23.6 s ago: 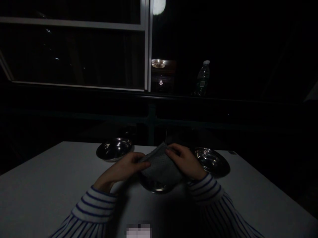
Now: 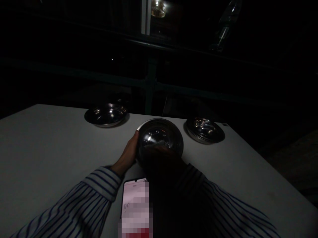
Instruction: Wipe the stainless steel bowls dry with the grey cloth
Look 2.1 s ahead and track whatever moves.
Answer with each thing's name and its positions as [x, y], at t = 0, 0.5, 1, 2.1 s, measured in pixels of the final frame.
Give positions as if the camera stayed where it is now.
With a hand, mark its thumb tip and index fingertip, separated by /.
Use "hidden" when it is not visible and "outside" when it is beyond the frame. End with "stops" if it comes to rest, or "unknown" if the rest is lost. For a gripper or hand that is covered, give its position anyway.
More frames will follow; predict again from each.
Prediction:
grey cloth: [155, 157] [158, 162] [160, 165] [152, 163]
right hand: [149, 164]/[147, 155] [149, 164]/[145, 158] [150, 169]/[143, 162] [147, 169]/[143, 156]

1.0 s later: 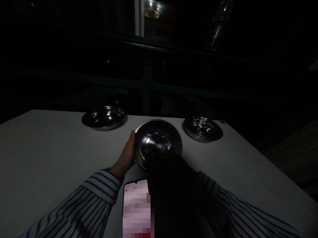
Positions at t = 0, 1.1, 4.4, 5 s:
grey cloth: [159, 165] [151, 164] [153, 167] [170, 165]
right hand: [148, 170]/[141, 163] [145, 170]/[141, 157] [143, 172]/[140, 159] [166, 169]/[160, 162]

